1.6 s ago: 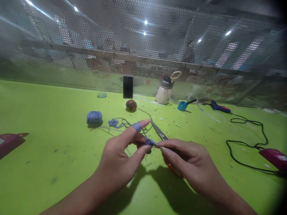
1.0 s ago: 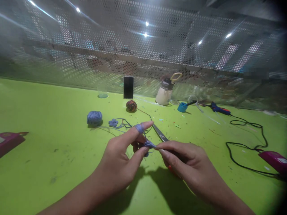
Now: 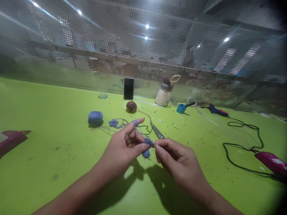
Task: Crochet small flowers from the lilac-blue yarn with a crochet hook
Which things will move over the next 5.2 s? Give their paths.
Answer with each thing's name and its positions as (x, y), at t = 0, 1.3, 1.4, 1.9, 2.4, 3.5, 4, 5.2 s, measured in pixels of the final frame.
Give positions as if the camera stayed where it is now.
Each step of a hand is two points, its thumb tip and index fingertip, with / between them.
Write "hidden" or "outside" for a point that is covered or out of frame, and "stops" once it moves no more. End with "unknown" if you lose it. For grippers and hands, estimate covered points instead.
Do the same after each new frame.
thin metal crochet hook: (155, 145) (152, 144) (152, 144) (153, 145) (156, 146) (160, 147) (159, 150) (162, 156)
lilac-blue crochet piece in progress: (147, 149) (147, 152) (146, 153) (148, 147) (148, 153) (146, 156) (144, 159) (142, 165)
left hand: (153, 144)/(143, 119) (150, 144)/(150, 124) (149, 145)/(151, 124) (149, 141)/(146, 122) (152, 143)/(150, 124) (150, 148)/(149, 128) (150, 149)/(152, 131) (151, 159)/(157, 137)
right hand: (154, 147)/(151, 152) (153, 147)/(145, 139) (153, 149)/(145, 141) (152, 143)/(147, 138) (157, 148)/(152, 136) (172, 152)/(161, 149) (169, 154)/(160, 152) (176, 159)/(163, 159)

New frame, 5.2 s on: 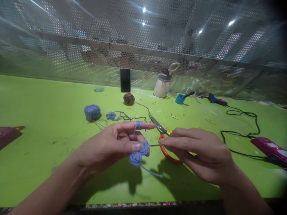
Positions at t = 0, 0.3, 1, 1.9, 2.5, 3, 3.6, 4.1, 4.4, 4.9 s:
thin metal crochet hook: (159, 145) (160, 147) (155, 138) (153, 139) (150, 139) (151, 137) (154, 136) (155, 138) (155, 141) (151, 137)
lilac-blue crochet piece in progress: (139, 154) (139, 158) (141, 149) (144, 146) (143, 146) (145, 140) (137, 145) (137, 146) (136, 144) (142, 146)
left hand: (147, 148)/(153, 126) (147, 150)/(155, 130) (148, 143)/(153, 131) (146, 139)/(150, 118) (143, 139)/(152, 119) (144, 134)/(144, 115) (144, 135)/(144, 118) (144, 137)/(145, 118) (143, 134)/(145, 123) (147, 139)/(154, 122)
right hand: (173, 147)/(160, 148) (175, 150)/(162, 151) (159, 142)/(154, 144) (154, 142)/(147, 139) (151, 141)/(144, 138) (151, 135)/(150, 139) (159, 140)/(154, 140) (160, 143)/(155, 144) (158, 145)/(156, 147) (152, 140)/(151, 143)

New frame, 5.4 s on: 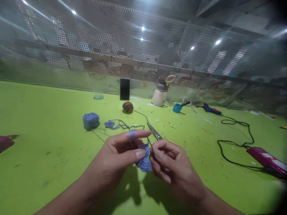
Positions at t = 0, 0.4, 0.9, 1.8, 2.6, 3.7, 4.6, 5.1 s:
thin metal crochet hook: (152, 149) (153, 148) (155, 150) (151, 145) (149, 146) (152, 146) (152, 148) (151, 141)
lilac-blue crochet piece in progress: (144, 160) (140, 161) (137, 160) (143, 158) (141, 160) (135, 163) (131, 162) (137, 155)
left hand: (148, 151)/(147, 133) (145, 152)/(145, 137) (141, 151)/(143, 144) (149, 150)/(146, 119) (142, 151)/(152, 125) (143, 154)/(146, 121) (135, 155)/(145, 125) (141, 154)/(149, 136)
right hand: (154, 150)/(152, 156) (156, 153)/(153, 152) (159, 154)/(156, 156) (152, 147)/(150, 150) (150, 148)/(150, 154) (155, 150)/(151, 150) (156, 152)/(152, 154) (152, 145)/(152, 149)

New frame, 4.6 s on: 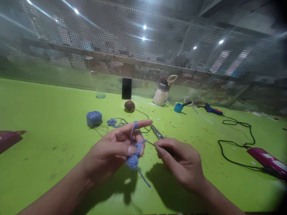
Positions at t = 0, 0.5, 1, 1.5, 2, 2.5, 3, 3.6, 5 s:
thin metal crochet hook: (154, 145) (153, 139) (152, 139) (150, 137) (151, 142) (150, 145) (153, 140) (150, 140) (152, 140)
lilac-blue crochet piece in progress: (134, 157) (139, 152) (146, 150) (147, 148) (147, 150) (147, 152) (146, 149) (143, 150) (150, 148)
left hand: (138, 150)/(148, 123) (143, 151)/(151, 134) (151, 154)/(154, 129) (152, 159)/(157, 134) (151, 160)/(157, 135) (147, 158)/(155, 137) (147, 155)/(152, 132) (144, 153)/(154, 134) (132, 139)/(130, 145)
right hand: (157, 149)/(154, 151) (154, 143)/(153, 146) (152, 141)/(149, 136) (148, 135)/(142, 129) (151, 143)/(150, 145) (150, 147)/(150, 152) (151, 143)/(155, 150) (149, 144)/(150, 149) (155, 146)/(151, 138)

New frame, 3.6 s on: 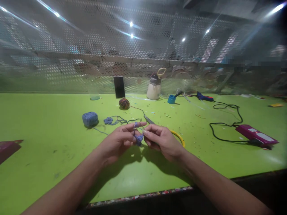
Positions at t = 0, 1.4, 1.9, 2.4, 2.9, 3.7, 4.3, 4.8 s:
thin metal crochet hook: (144, 129) (146, 128) (142, 128) (140, 130) (139, 134) (144, 132) (143, 137) (142, 135)
lilac-blue crochet piece in progress: (139, 139) (144, 135) (141, 133) (140, 138) (138, 140) (135, 142) (133, 144) (137, 143)
left hand: (139, 142)/(147, 124) (127, 129)/(125, 135) (132, 120)/(135, 119) (145, 131)/(130, 112) (141, 135)/(134, 111) (140, 134)/(128, 111) (139, 135)/(135, 116) (142, 138)/(135, 111)
right hand: (143, 132)/(145, 137) (149, 133)/(144, 127) (144, 132)/(141, 128) (143, 135)/(138, 130) (138, 138)/(135, 135) (149, 136)/(143, 134) (148, 139)/(143, 140) (142, 138)/(139, 138)

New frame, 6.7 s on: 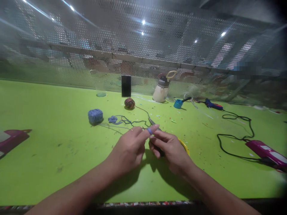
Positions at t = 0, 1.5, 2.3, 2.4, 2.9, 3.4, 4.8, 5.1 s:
thin metal crochet hook: (152, 140) (152, 140) (150, 151) (150, 151) (148, 152) (148, 142) (150, 137) (152, 143)
lilac-blue crochet piece in progress: hidden (145, 146) (144, 153) (143, 154) (143, 155) (144, 145) (146, 148) (146, 150)
left hand: (146, 143)/(158, 128) (145, 148)/(153, 126) (147, 150)/(155, 141) (147, 150)/(154, 142) (148, 151)/(152, 144) (145, 141)/(150, 138) (148, 148)/(148, 126) (146, 152)/(152, 134)
right hand: (148, 137)/(143, 132) (160, 146)/(150, 142) (163, 153)/(149, 154) (163, 153)/(149, 155) (163, 155)/(147, 156) (159, 149)/(145, 142) (163, 144)/(150, 139) (165, 145)/(153, 144)

